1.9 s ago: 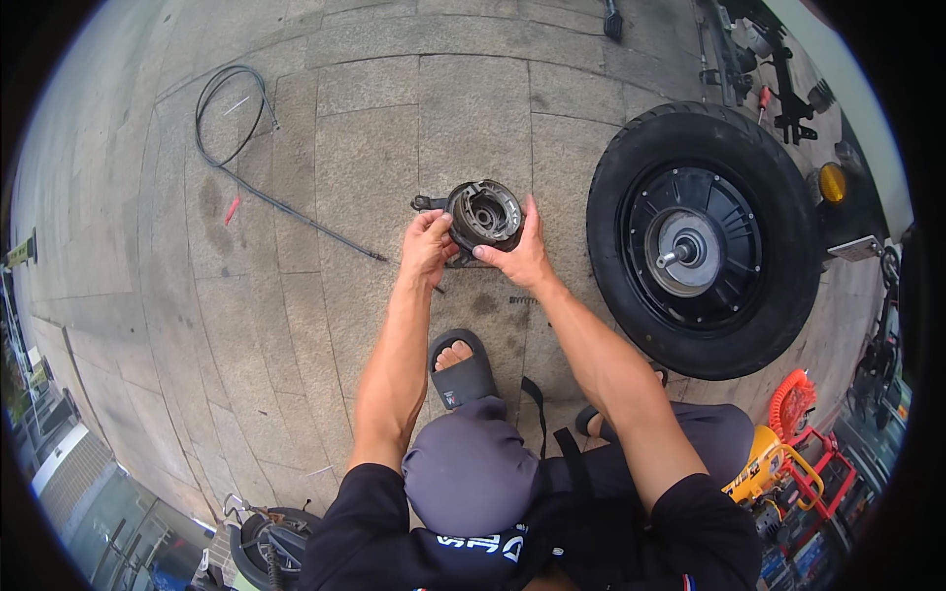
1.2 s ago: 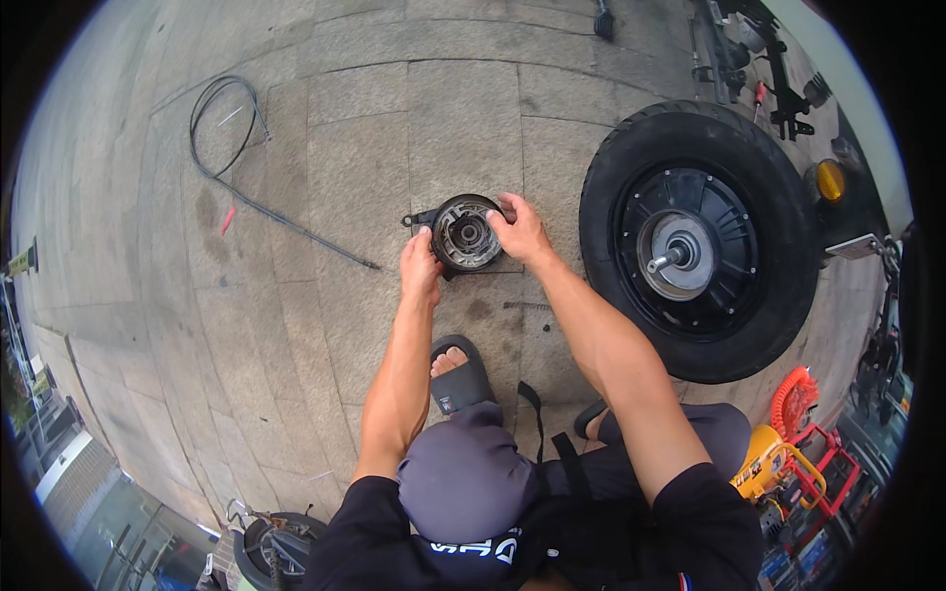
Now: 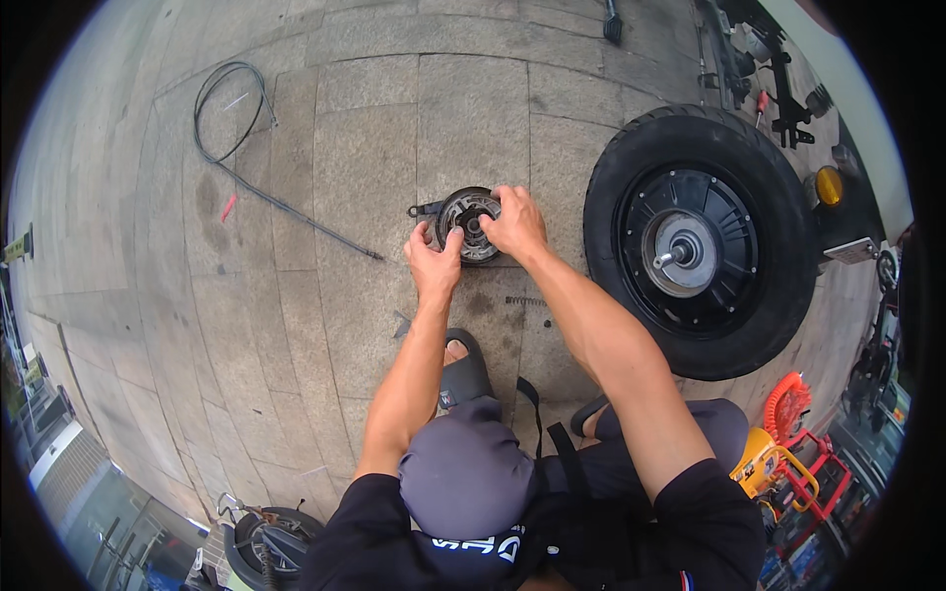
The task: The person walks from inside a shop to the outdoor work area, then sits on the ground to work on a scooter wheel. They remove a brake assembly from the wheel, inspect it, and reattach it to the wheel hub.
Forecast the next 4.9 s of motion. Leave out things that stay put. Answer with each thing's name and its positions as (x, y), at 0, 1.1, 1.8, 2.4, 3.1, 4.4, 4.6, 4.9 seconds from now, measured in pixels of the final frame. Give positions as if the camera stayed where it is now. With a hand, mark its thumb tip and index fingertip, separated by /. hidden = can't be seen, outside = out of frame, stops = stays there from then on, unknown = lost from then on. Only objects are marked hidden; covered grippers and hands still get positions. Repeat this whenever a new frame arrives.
left hand: (456, 228)/(434, 226) (440, 219)/(448, 228) (440, 226)/(449, 227) (432, 236)/(433, 234) (448, 243)/(446, 237) (426, 323)/(382, 302) (426, 328)/(384, 307) (427, 328)/(401, 298)
right hand: (484, 217)/(498, 195) (472, 196)/(490, 210) (480, 193)/(491, 203) (509, 194)/(511, 199) (507, 199)/(501, 206) (547, 263)/(556, 227) (547, 271)/(557, 236) (543, 281)/(556, 247)

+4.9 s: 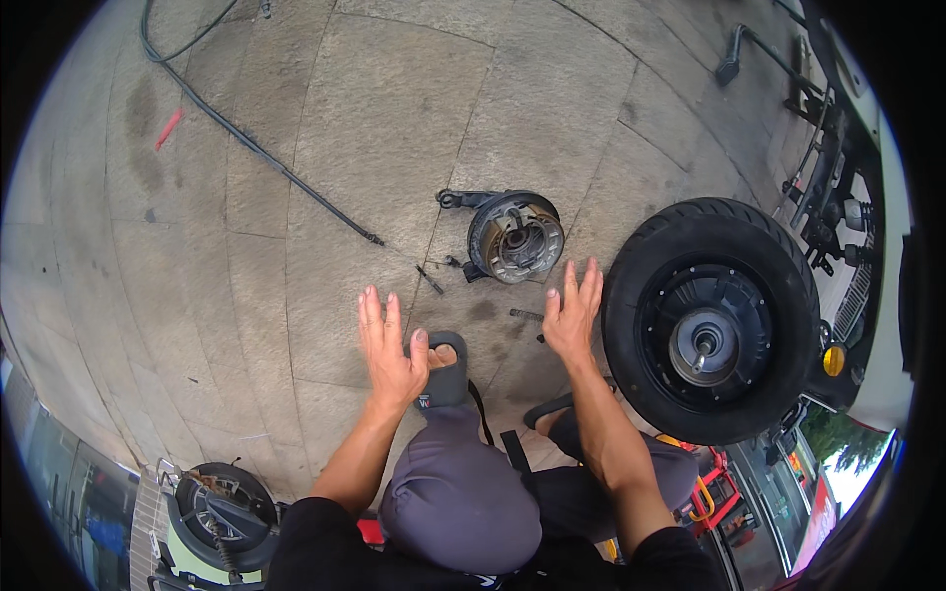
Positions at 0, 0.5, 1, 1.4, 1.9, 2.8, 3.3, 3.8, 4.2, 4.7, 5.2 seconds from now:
black scooter wheel with hub motor: (709, 324) (709, 324) (709, 324) (709, 324) (709, 324) (709, 324) (709, 324) (709, 324) (711, 323) (718, 341) (723, 351)
left hand: (421, 331)/(395, 293) (506, 354)/(507, 318) (493, 345)/(511, 323) (444, 309)/(451, 289) (490, 333)/(501, 306) (486, 341)/(501, 312) (481, 326)/(482, 279) (574, 349)/(580, 326) (582, 337)/(584, 323) (610, 337)/(609, 317) (644, 325)/(634, 315)
right hand: (551, 294)/(574, 262) (520, 365)/(496, 332) (581, 274)/(575, 252) (577, 242)/(571, 222) (498, 356)/(507, 311) (497, 334)/(500, 290) (487, 375)/(493, 321) (698, 454)/(722, 433) (724, 412)/(756, 382) (719, 424)/(762, 399) (712, 434)/(766, 412)

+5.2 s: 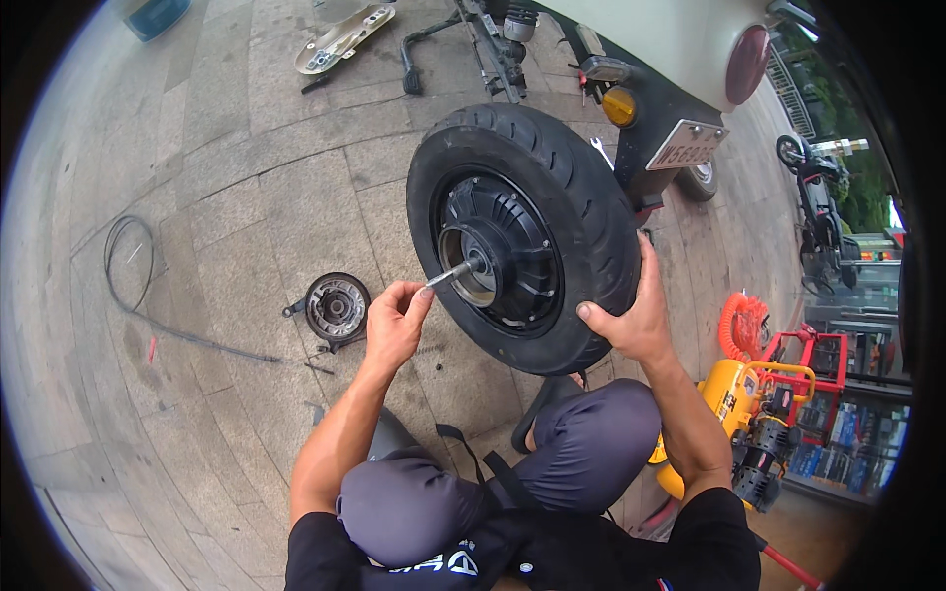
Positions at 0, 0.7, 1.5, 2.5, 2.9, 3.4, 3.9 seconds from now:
round drum brake assembly: (337, 306) (337, 306) (361, 292) (399, 289) (392, 287) (419, 270) (427, 268)
black scooter wheel with hub motor: (522, 242) (520, 242) (520, 240) (503, 242) (483, 245) stops
left hand: (428, 290)/(426, 291) (369, 305)/(361, 297) (357, 295)/(347, 291) (421, 267)/(371, 278) (411, 258)/(370, 276) (411, 261)/(387, 256) (424, 272)/(390, 249)
right hand: (584, 308)/(635, 232) (591, 304)/(632, 232) (591, 301)/(635, 229) (545, 321)/(608, 218) (525, 325)/(584, 213) (536, 326)/(589, 217) (528, 330)/(583, 220)

